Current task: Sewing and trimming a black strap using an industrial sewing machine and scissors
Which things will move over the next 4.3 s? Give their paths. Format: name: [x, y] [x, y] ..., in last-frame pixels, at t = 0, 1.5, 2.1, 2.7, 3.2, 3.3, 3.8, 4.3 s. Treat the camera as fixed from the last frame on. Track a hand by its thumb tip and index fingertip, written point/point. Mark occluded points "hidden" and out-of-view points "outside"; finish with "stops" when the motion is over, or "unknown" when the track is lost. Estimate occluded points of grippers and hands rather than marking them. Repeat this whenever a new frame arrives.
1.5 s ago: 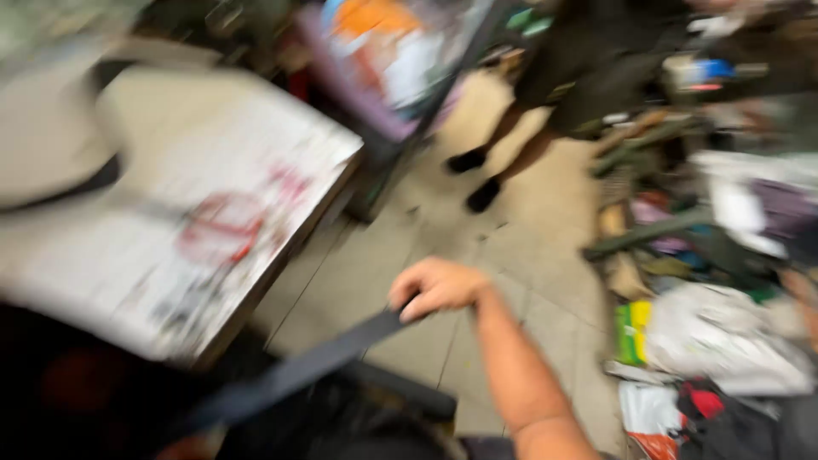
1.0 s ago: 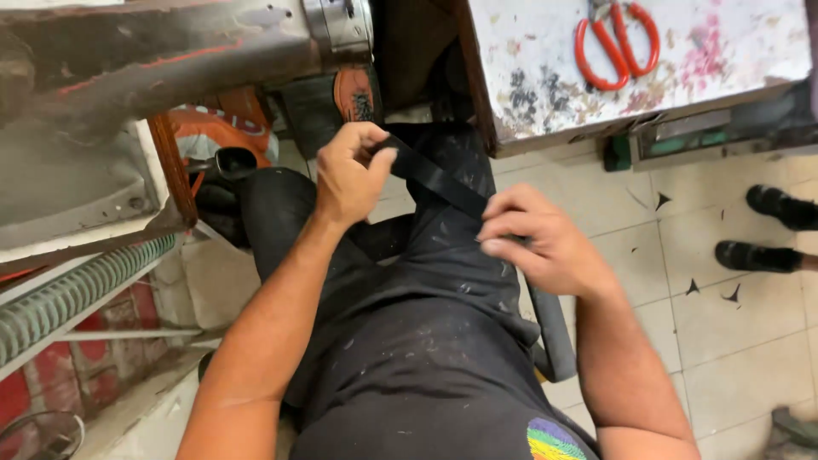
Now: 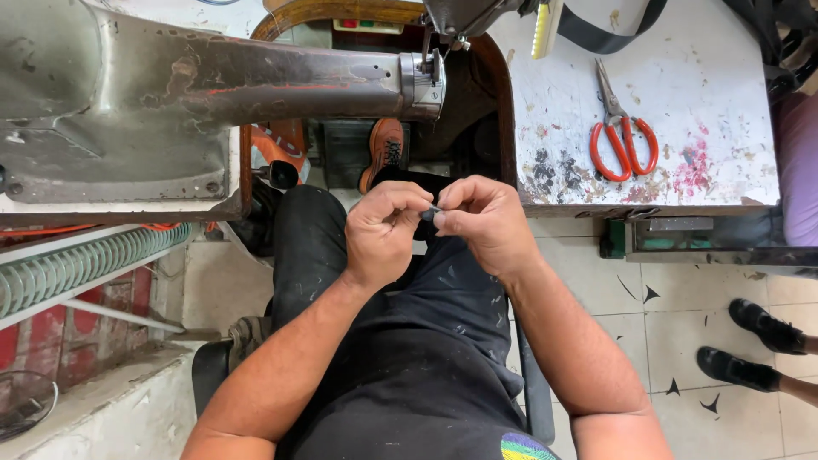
black webbing strap: [431, 217] [352, 250] [351, 249] [385, 248] [396, 259] [398, 261] [409, 272] [515, 196]
left hand: [423, 198]/[427, 206] [338, 253]/[335, 244] [340, 254]/[335, 247] [375, 248]/[372, 241] [397, 292]/[390, 297] [388, 289]/[383, 296] [374, 294]/[367, 300] [267, 328]/[263, 334]
right hand: [434, 221]/[449, 209] [507, 107]/[502, 107] [407, 140]/[419, 117] [415, 134]/[430, 124] [542, 168]/[522, 166] [455, 240]/[439, 210] [436, 273]/[424, 256] [578, 139]/[579, 163]

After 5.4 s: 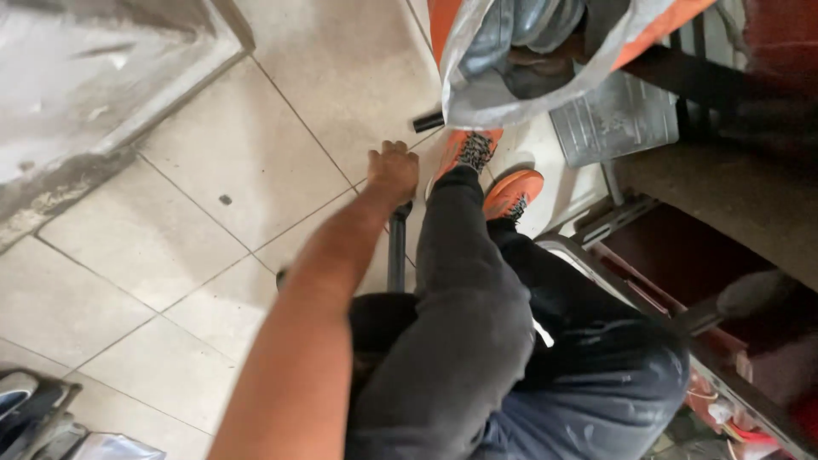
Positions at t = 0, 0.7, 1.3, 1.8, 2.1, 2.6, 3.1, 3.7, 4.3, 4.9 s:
small black flared peg: [428, 121] [411, 119] [347, 75] [356, 91] [356, 91] [356, 91] [356, 91] [356, 91] [356, 91] hidden
left hand: [410, 172]/[410, 164] [418, 148]/[420, 143] [361, 89]/[359, 80] [557, 150]/[555, 53] [440, 121]/[456, 111] [290, 125]/[260, 27] outside outside outside outside

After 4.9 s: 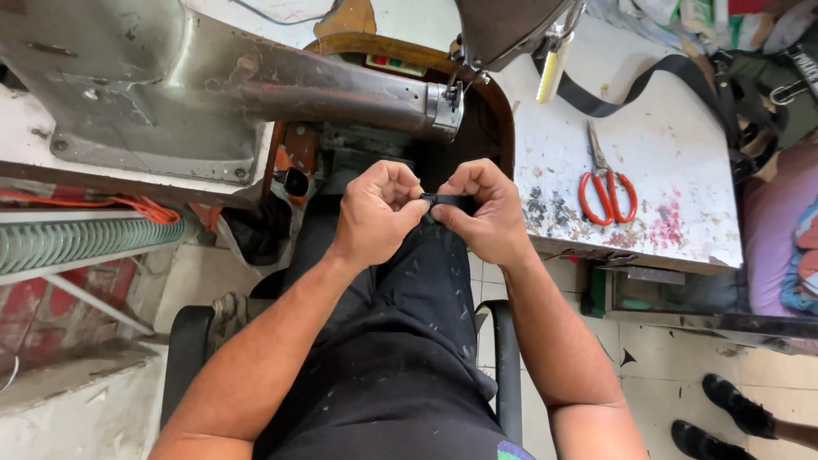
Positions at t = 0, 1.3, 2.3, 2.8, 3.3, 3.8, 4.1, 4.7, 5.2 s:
black webbing strap: [445, 201] [560, 233] [530, 216] [506, 200] [475, 181] [436, 156] [441, 143] [415, 160] [406, 179]
left hand: [420, 204]/[415, 184] [554, 224]/[545, 207] unknown
right hand: [433, 208]/[453, 184] [558, 230]/[576, 225] [532, 219]/[546, 216] unknown

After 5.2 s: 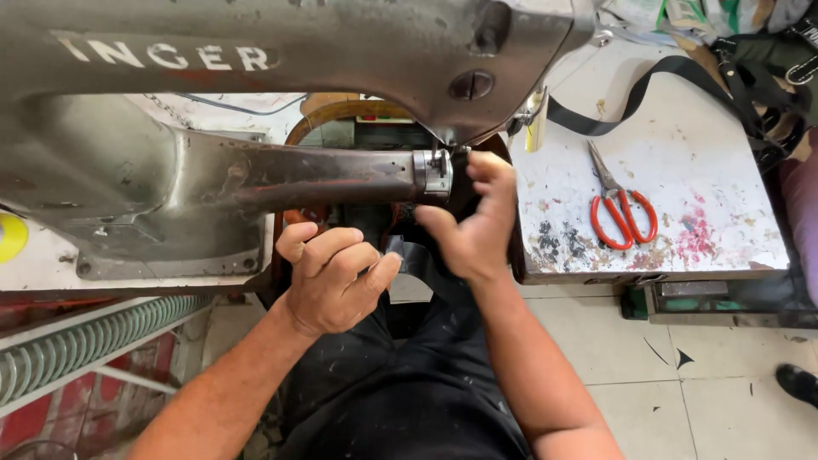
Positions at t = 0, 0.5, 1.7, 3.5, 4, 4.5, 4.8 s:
black webbing strap: [412, 258] [444, 246] [451, 187] [443, 189] [446, 195] [444, 184] [455, 188]
left hand: [371, 258]/[396, 261] [404, 238]/[430, 243] [439, 181]/[438, 189] unknown
right hand: [413, 211]/[476, 158] [505, 180]/[503, 184] [448, 175]/[457, 170] [444, 179]/[458, 174] [447, 185]/[461, 180] [445, 172]/[462, 172] [449, 169]/[457, 168]

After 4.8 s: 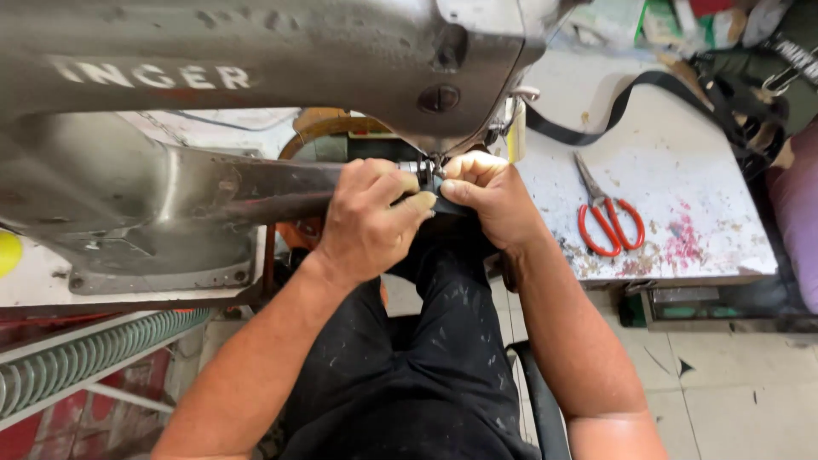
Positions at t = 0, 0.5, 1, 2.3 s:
left hand: [430, 200]/[431, 196] [420, 199]/[425, 201] [421, 196]/[422, 201] [200, 230]/[180, 216]
right hand: [437, 181]/[445, 181] [436, 183]/[448, 184] [431, 180]/[432, 169] [434, 171]/[433, 169]

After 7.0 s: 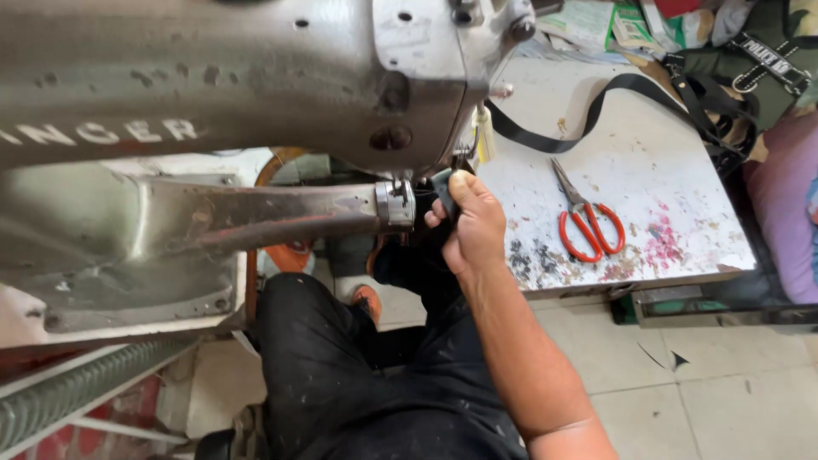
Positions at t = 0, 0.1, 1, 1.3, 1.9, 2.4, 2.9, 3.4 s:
black webbing strap: [445, 192] [462, 221] [425, 288] [422, 292] [424, 299] [464, 296] [495, 305] hidden
red-handled scissors: [583, 215] [583, 215] [569, 244] [484, 328] [483, 315] [501, 294] [561, 290] [579, 282]
right hand: [449, 180]/[451, 191] [469, 204]/[470, 215] [589, 282]/[586, 245] [492, 355]/[501, 305] [502, 328]/[502, 302] [473, 307]/[492, 279] [529, 299]/[549, 272] [548, 284]/[568, 267]

